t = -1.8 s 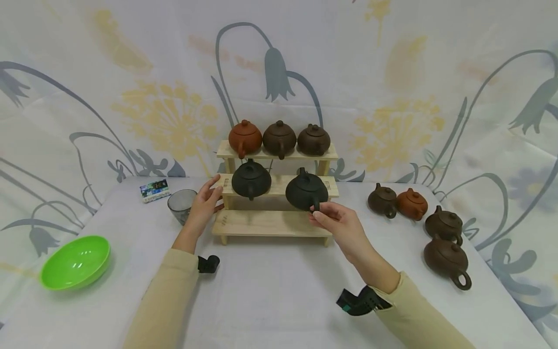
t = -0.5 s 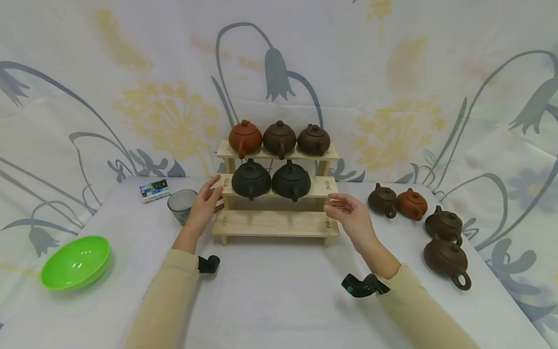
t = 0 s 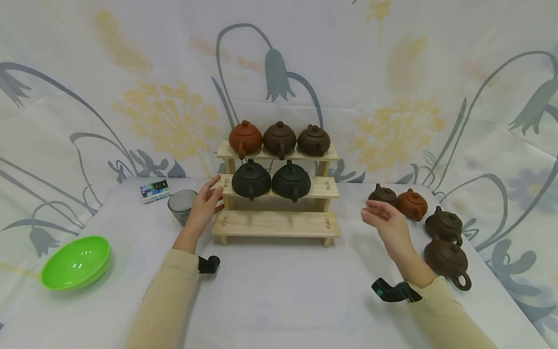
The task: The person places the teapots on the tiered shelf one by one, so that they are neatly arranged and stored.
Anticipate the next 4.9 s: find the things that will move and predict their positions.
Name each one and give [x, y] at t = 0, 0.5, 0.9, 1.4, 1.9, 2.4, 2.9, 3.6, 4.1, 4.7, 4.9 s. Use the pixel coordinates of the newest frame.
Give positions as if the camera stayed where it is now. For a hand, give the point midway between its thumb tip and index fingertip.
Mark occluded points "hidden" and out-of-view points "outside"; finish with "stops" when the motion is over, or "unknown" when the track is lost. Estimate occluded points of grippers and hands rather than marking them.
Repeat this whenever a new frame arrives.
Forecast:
small brown clay teapot: [382, 198] [382, 198] [382, 198] [383, 202] [370, 205] [359, 193] [336, 185] [327, 181] stops
right hand: [363, 207] [388, 213] [392, 213] [383, 215] [376, 220] [368, 211] [345, 201] [336, 197] [336, 196] [370, 211] [388, 219]

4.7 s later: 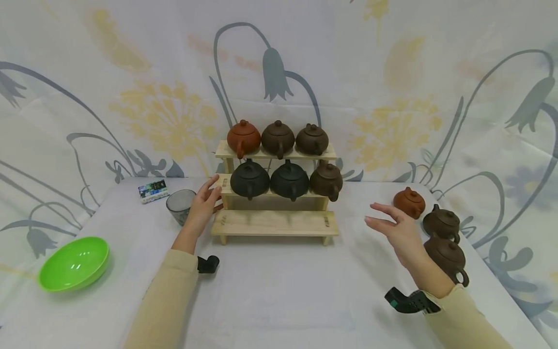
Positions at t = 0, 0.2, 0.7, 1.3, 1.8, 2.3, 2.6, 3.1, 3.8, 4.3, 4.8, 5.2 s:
round brown clay teapot: [446, 255] [446, 255] [446, 255] [446, 255] [443, 256] [427, 254] [394, 252] [351, 242] [285, 231] [249, 221] [236, 214] [236, 215]
right hand: [369, 210] [386, 217] [428, 244] [460, 274] [455, 279] [419, 272] [392, 266] [353, 262] [290, 255] [252, 242] [236, 237] [248, 234]

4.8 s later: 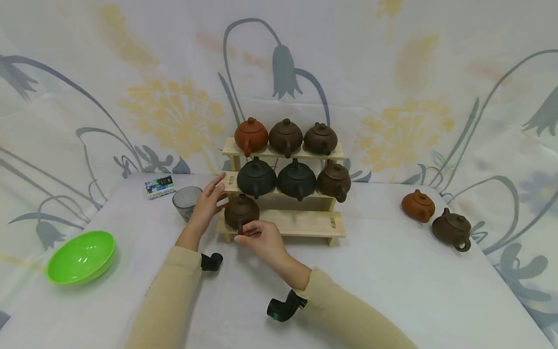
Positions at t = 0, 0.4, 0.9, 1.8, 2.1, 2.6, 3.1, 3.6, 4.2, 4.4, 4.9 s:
red clay teapot: [418, 206] [418, 206] [418, 206] [418, 206] [418, 206] [418, 206] [412, 210] [383, 212] [344, 224] [330, 225] [294, 225]
right hand: [241, 235] [253, 233] [303, 229] [385, 223] [412, 218] [417, 215] [402, 212] [379, 221] [346, 239] [331, 242] [294, 241]

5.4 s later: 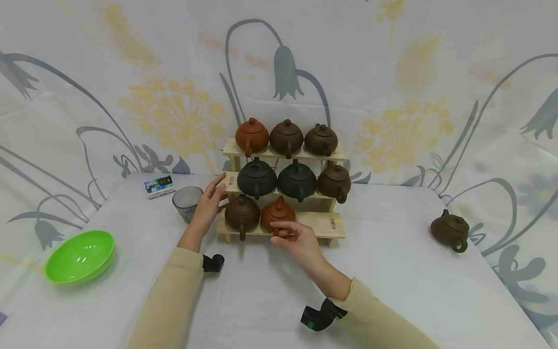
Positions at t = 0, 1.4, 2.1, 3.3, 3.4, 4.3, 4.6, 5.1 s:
dark brown clay teapot: [450, 230] [450, 230] [450, 230] [450, 230] [450, 230] [449, 230] [439, 230] [404, 224]
right hand: [274, 233] [345, 233] [398, 237] [459, 240] [462, 240] [447, 244] [434, 244] [403, 242]

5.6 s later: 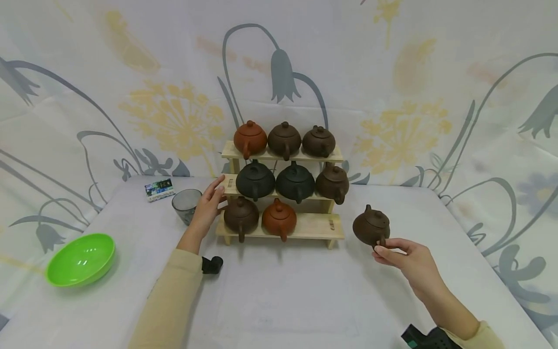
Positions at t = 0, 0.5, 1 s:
dark brown clay teapot: [371, 227] [341, 230] [319, 222]
right hand: [377, 245] [348, 249] [325, 243]

